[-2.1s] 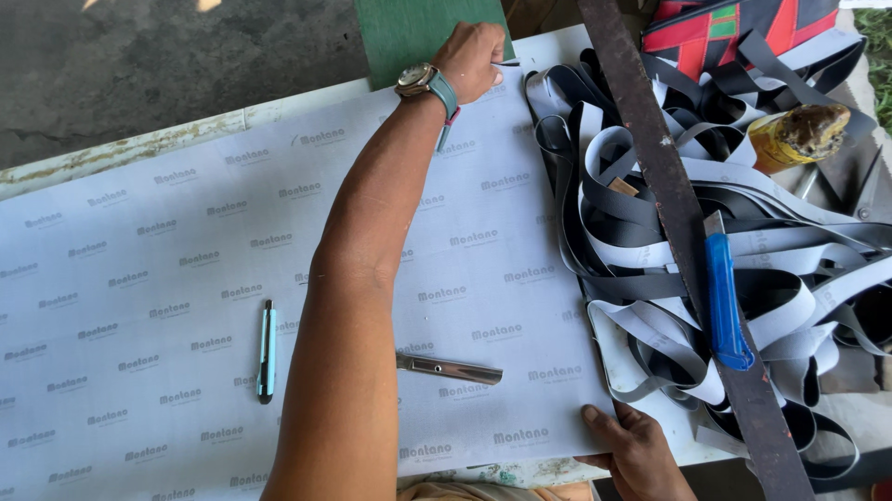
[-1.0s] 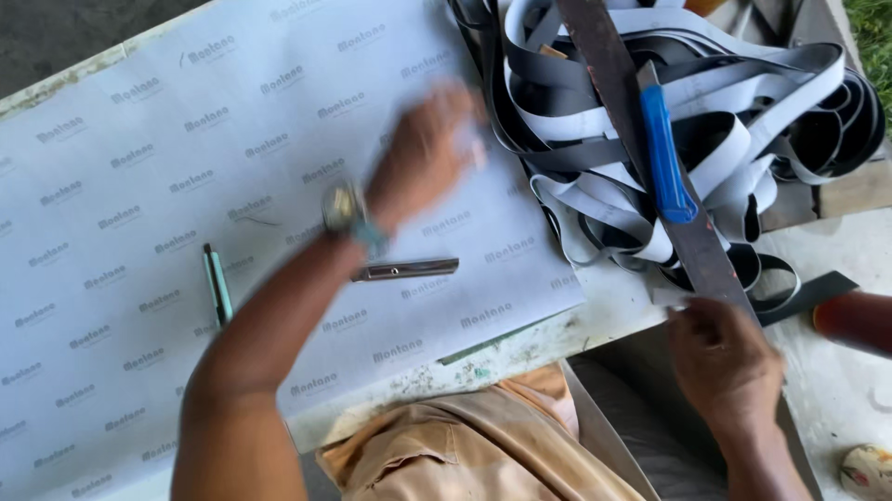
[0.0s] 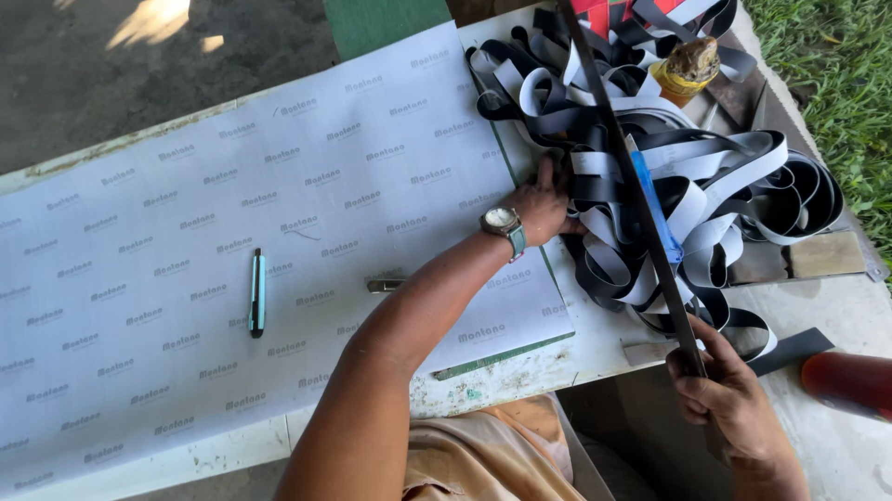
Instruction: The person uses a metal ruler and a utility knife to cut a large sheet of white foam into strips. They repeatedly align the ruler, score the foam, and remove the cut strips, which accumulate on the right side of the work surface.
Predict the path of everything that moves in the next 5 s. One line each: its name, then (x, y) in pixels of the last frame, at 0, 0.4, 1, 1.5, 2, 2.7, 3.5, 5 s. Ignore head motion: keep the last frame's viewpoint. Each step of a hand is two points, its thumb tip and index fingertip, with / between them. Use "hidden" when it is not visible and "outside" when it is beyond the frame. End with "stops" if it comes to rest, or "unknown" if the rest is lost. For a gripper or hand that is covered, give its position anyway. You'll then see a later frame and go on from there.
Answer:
long dark metal ruler: (636, 195) (626, 195) (487, 182) (499, 199) (505, 192) (502, 180) (488, 180) (480, 180)
left hand: (587, 232)/(575, 163) (561, 242)/(559, 144) (471, 129)/(444, 85) (481, 143)/(458, 86) (479, 159)/(452, 81) (473, 147)/(452, 67) (465, 157)/(441, 69) (458, 155)/(432, 73)
right hand: (683, 388)/(683, 320) (677, 409)/(672, 340) (533, 350)/(545, 295) (551, 350)/(568, 298) (604, 249)/(619, 224) (583, 318)/(584, 299) (547, 342)/(564, 315) (539, 337)/(550, 306)

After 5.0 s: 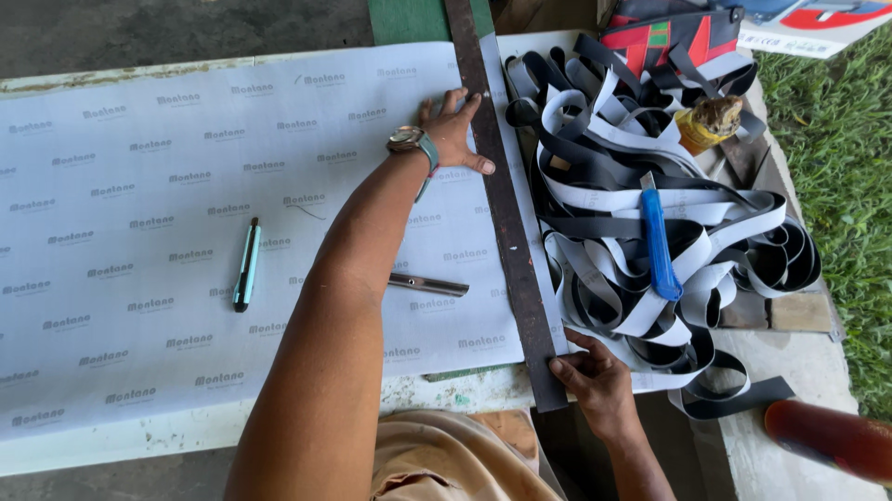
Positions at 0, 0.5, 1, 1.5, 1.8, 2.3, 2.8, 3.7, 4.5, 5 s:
long dark metal ruler: (503, 202) (491, 203) (490, 205) (486, 193) (491, 196) (489, 201) (490, 202) (495, 197) (498, 184) (491, 192)
small cardboard piece: (559, 163) (559, 163) (559, 163) (559, 163) (559, 163) (559, 163) (559, 163) (559, 163) (560, 144) (485, 61)
left hand: (491, 175)/(476, 93) (475, 163)/(461, 85) (475, 163)/(456, 82) (477, 172)/(458, 85) (478, 176)/(461, 88) (473, 170)/(455, 82) (473, 171)/(453, 78) (482, 173)/(465, 90) (487, 174)/(474, 93) (483, 179)/(471, 96)
right hand: (555, 362)/(564, 334) (534, 352)/(550, 326) (532, 355)/(552, 323) (530, 356)/(550, 327) (531, 357)/(549, 327) (531, 354)/(552, 321) (533, 351)/(551, 319) (539, 353)/(560, 323) (566, 148)/(568, 136) (495, 51)/(488, 48)

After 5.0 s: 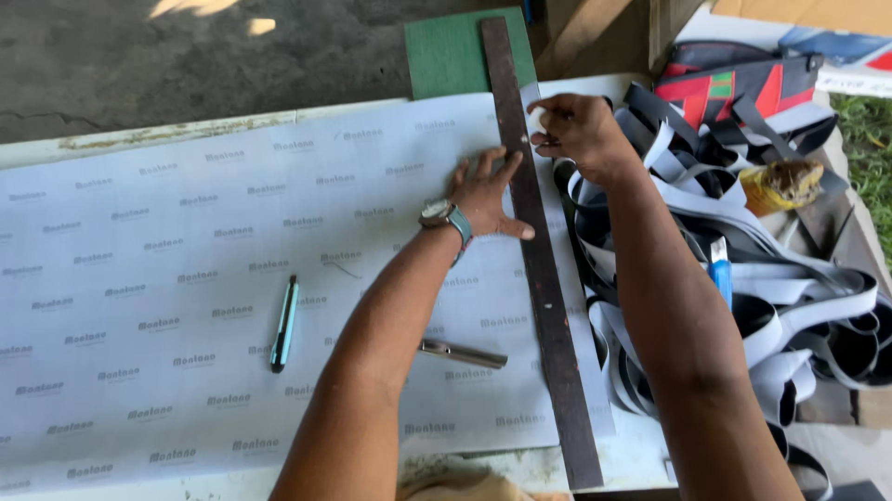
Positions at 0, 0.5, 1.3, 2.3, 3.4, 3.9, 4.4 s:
long dark metal ruler: (537, 250) (529, 239) stops
small cardboard piece: (537, 122) (536, 135) (536, 118) (531, 131) (530, 136) stops
right hand: (549, 114)/(540, 110) (544, 132)/(538, 121) (535, 112)/(532, 105) (534, 131)/(537, 125) (532, 135)/(534, 129) stops

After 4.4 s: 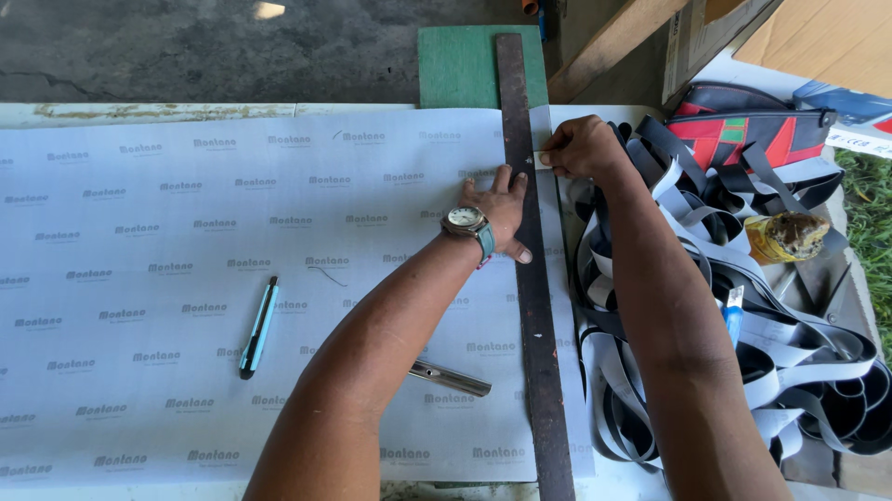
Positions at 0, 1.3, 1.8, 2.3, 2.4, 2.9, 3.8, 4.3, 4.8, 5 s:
long dark metal ruler: (531, 257) (516, 280) (513, 283) (516, 287) (516, 286) (534, 258) (530, 252) (528, 256) (532, 259) (532, 263)
blue utility knife: (733, 327) (733, 327) (733, 327) (733, 327) (733, 327) (733, 327) (733, 327) (733, 327) (810, 382) (662, 328)
small cardboard piece: (544, 160) (571, 421) (571, 423) (574, 426) (579, 432) (558, 129) (573, 135) hidden hidden hidden
left hand: (527, 266)/(520, 173) (507, 238)/(495, 166) (507, 237)/(493, 170) (509, 243)/(501, 172) (508, 242)/(504, 163) (528, 262)/(524, 171) (524, 261)/(521, 172) (524, 250)/(518, 162) (528, 241)/(525, 165) (529, 216)/(527, 178)
right hand: (543, 159)/(547, 154) (575, 421)/(574, 409) (574, 422)/(574, 409) (576, 424)/(574, 413) (593, 431)/(587, 422) (561, 126)/(564, 119) (578, 132)/(580, 126) (711, 334)/(743, 316) (777, 358)/(790, 323) (680, 289)/(655, 283)

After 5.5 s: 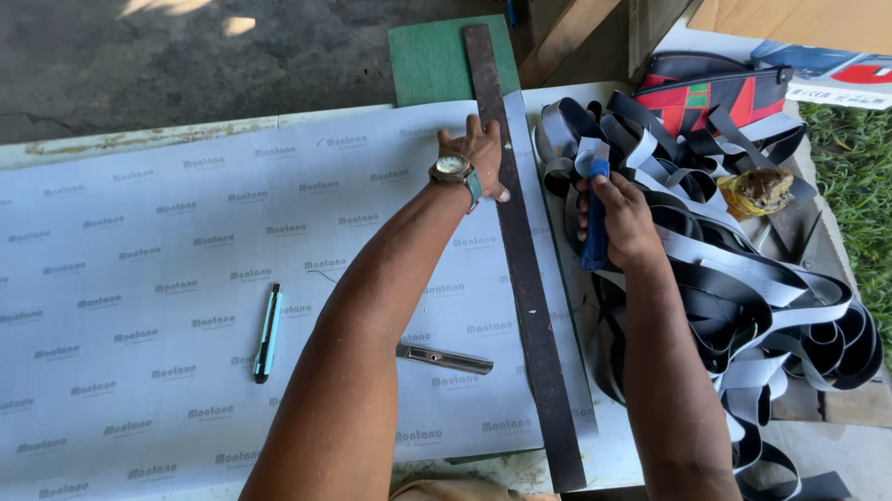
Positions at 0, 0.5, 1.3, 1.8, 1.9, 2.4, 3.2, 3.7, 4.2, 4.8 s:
long dark metal ruler: (520, 250) (523, 240) (524, 224) (519, 237) (522, 236) (530, 241) (526, 241) (529, 248) (535, 224) (553, 237)
blue utility knife: (596, 206) (535, 143) (531, 136) (552, 242) (562, 269) (565, 266) (606, 395) (634, 489) (591, 329) (595, 387)
left hand: (506, 203)/(490, 129) (505, 201)/(487, 103) (507, 199)/(487, 105) (505, 194)/(482, 104) (505, 192)/(483, 108) (536, 288)/(515, 227) (540, 324)/(515, 239) (540, 326)/(515, 240) (557, 312)/(528, 242) (538, 200)/(518, 106)
right hand: (595, 176)/(580, 186) (517, 108)/(529, 118) (512, 114)/(524, 116) (526, 203)/(545, 212) (532, 227)/(551, 233) (538, 230)/(555, 232) (574, 346)/(594, 355) (603, 436)/(625, 447) (594, 303)/(578, 323) (601, 332)/(584, 351)

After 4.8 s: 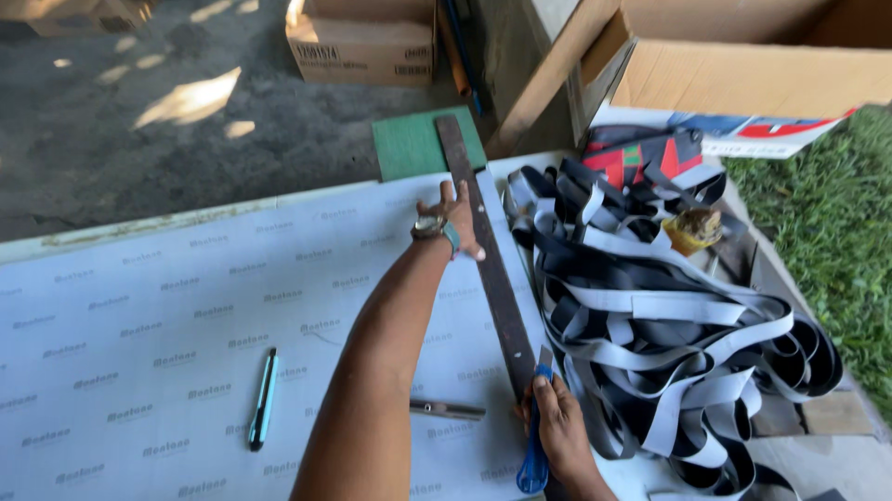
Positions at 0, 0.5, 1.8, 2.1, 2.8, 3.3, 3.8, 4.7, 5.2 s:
long dark metal ruler: (498, 289) (488, 284) (472, 262) (474, 264) (475, 287) (472, 289) (472, 298) (475, 308) (477, 314)
blue utility knife: (537, 424) (475, 179) (484, 186) (483, 195) (505, 278) (523, 337) (523, 352) outside outside
left hand: (482, 259)/(459, 179) (468, 254)/(450, 176) (457, 252)/(437, 175) (457, 252)/(438, 177) (456, 252)/(436, 180) (471, 277)/(469, 251) (488, 389)/(468, 308) (484, 371)/(467, 309) (485, 378)/(464, 299)
right hand: (540, 374)/(528, 392) (480, 142)/(468, 158) (459, 162)/(471, 171) (462, 178)/(473, 181) (475, 246)/(495, 253) (493, 300)/(507, 298) (494, 321)/(513, 322) (544, 471)/(565, 476) outside/(603, 479)

